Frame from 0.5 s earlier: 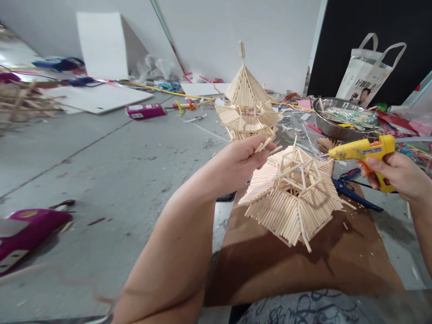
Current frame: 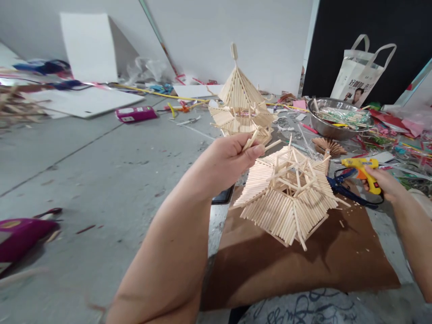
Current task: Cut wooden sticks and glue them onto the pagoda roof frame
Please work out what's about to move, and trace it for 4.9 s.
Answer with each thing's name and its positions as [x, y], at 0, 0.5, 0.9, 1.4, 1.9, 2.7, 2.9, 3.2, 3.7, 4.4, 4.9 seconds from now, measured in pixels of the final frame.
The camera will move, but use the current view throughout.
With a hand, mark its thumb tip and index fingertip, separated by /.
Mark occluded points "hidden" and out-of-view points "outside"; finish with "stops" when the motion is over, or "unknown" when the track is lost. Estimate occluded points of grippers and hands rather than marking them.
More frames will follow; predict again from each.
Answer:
yellow hot glue gun: [361, 168] [351, 158] [346, 158] hidden hidden hidden hidden hidden hidden hidden hidden
bunch of short wooden sticks: [250, 140] [254, 141] [263, 145] [270, 150] [264, 147] [264, 149] [265, 150] [266, 153] stops
thin wooden stick: [272, 146] [274, 144] [278, 151] [290, 153] [310, 154] [304, 159] stops
left hand: [264, 149]/[250, 161] [264, 150]/[269, 148] [272, 154]/[269, 160] [281, 160]/[276, 166] [275, 152]/[266, 164] [274, 155]/[265, 166] [274, 156]/[262, 167] [274, 160]/[266, 170] [275, 160]/[264, 171] stops
right hand: [363, 167]/[363, 174] [352, 156]/[348, 162] [346, 142]/[345, 142] [294, 150]/[295, 149] [318, 150]/[320, 151] [312, 154]/[316, 155] [314, 154]/[316, 156] [314, 156]/[316, 158] stops

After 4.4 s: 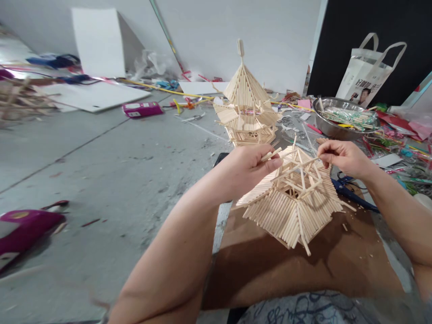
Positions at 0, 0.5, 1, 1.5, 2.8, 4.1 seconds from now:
bunch of short wooden sticks: [271, 154] [271, 154] [272, 154] [271, 154] [271, 156] [266, 144]
left hand: [280, 161]/[266, 171] [279, 162]/[266, 172] [279, 162]/[265, 172] [278, 162]/[264, 172] [281, 163]/[268, 174] [270, 151]/[263, 166]
right hand: [317, 158]/[320, 159] [317, 158]/[319, 159] [316, 157]/[319, 159] [317, 158]/[318, 159] [315, 160]/[307, 164] [337, 180]/[330, 177]

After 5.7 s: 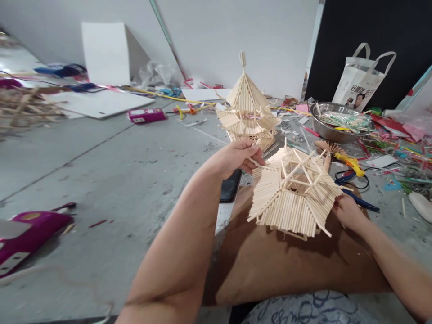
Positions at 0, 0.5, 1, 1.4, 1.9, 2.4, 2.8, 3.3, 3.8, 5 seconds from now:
bunch of short wooden sticks: [254, 161] [259, 160] [265, 159] [271, 158] [290, 172] [281, 168] stops
thin wooden stick: hidden hidden hidden hidden [299, 165] [311, 158] [307, 162] stops
left hand: [265, 148]/[259, 156] [270, 173]/[261, 184] [275, 184]/[265, 195] [276, 163]/[282, 162] [300, 180]/[305, 159] [289, 171]/[294, 171] [290, 171]/[294, 173] [289, 171]/[292, 175] stops
right hand: [330, 202]/[322, 201] [325, 191]/[319, 187] unknown

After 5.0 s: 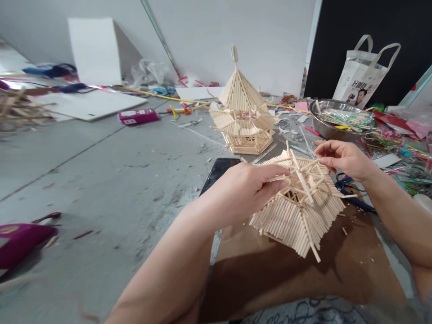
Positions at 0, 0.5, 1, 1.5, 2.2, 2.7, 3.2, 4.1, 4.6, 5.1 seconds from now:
left hand: [285, 182]/[287, 182] [284, 182]/[286, 182] [283, 182]/[286, 180] [284, 182]/[286, 181] [283, 182]/[286, 182] [282, 183]/[285, 182] [282, 182]/[284, 182] [279, 178]/[283, 174] stops
right hand: [317, 162]/[316, 155] [319, 165]/[316, 156] [316, 162]/[316, 160] [317, 164]/[318, 163] [317, 163]/[317, 162] [318, 165]/[316, 161] [319, 165]/[316, 160] [316, 164]/[315, 161] [316, 163]/[315, 161] [318, 160]/[320, 160]

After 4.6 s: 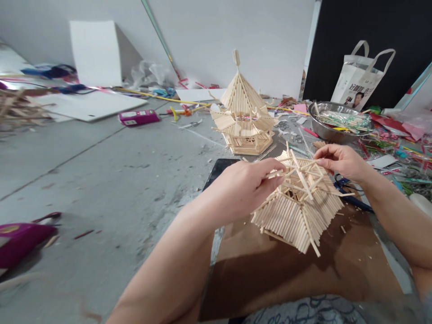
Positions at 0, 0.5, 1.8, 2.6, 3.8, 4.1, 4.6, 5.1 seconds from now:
yellow hot glue gun: hidden hidden [350, 164] [350, 164] [350, 164] [350, 162] [384, 141] [363, 155]
bunch of short wooden sticks: [274, 174] [274, 173] [266, 170] [264, 165] [263, 164] [264, 162] [260, 148] [270, 135]
left hand: [280, 177]/[282, 173] [280, 178]/[282, 175] [283, 172]/[277, 184] [279, 169]/[273, 176] [277, 168]/[272, 177] [280, 167]/[273, 176] [269, 143]/[265, 150] [272, 147]/[267, 148]
right hand: [315, 163]/[314, 161] [317, 160]/[318, 160] [355, 178]/[356, 179] [346, 200]/[347, 197] [361, 164]/[362, 168] [351, 167]/[355, 171] [373, 152]/[373, 151] [353, 176]/[348, 170]

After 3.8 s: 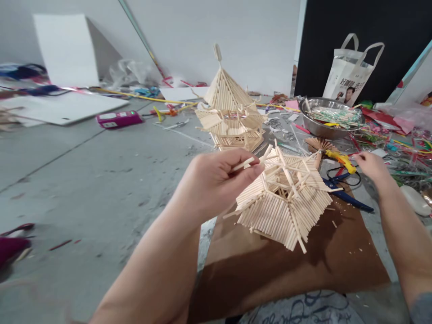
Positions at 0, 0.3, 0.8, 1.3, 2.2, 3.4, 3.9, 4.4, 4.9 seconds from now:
yellow hot glue gun: [342, 160] [341, 158] [369, 136] [340, 151] [331, 160] [346, 154] [347, 156] [349, 161] [343, 159]
bunch of short wooden sticks: [244, 164] [246, 161] [244, 147] [252, 134] [256, 135] [256, 135] [258, 135] [257, 136] [261, 137]
left hand: [258, 168]/[255, 177] [262, 166]/[257, 176] [253, 141]/[249, 149] [255, 146]/[250, 147] [251, 145]/[252, 148] [252, 146]/[251, 149] [254, 146]/[253, 149] [255, 147]/[253, 149] [257, 147]/[256, 149]
right hand: [352, 159]/[354, 164] [343, 163]/[348, 167] [362, 148]/[363, 146] [339, 172]/[335, 166] [330, 176]/[330, 179] [342, 166]/[345, 176] [341, 170]/[343, 174] [345, 176]/[354, 182] unknown

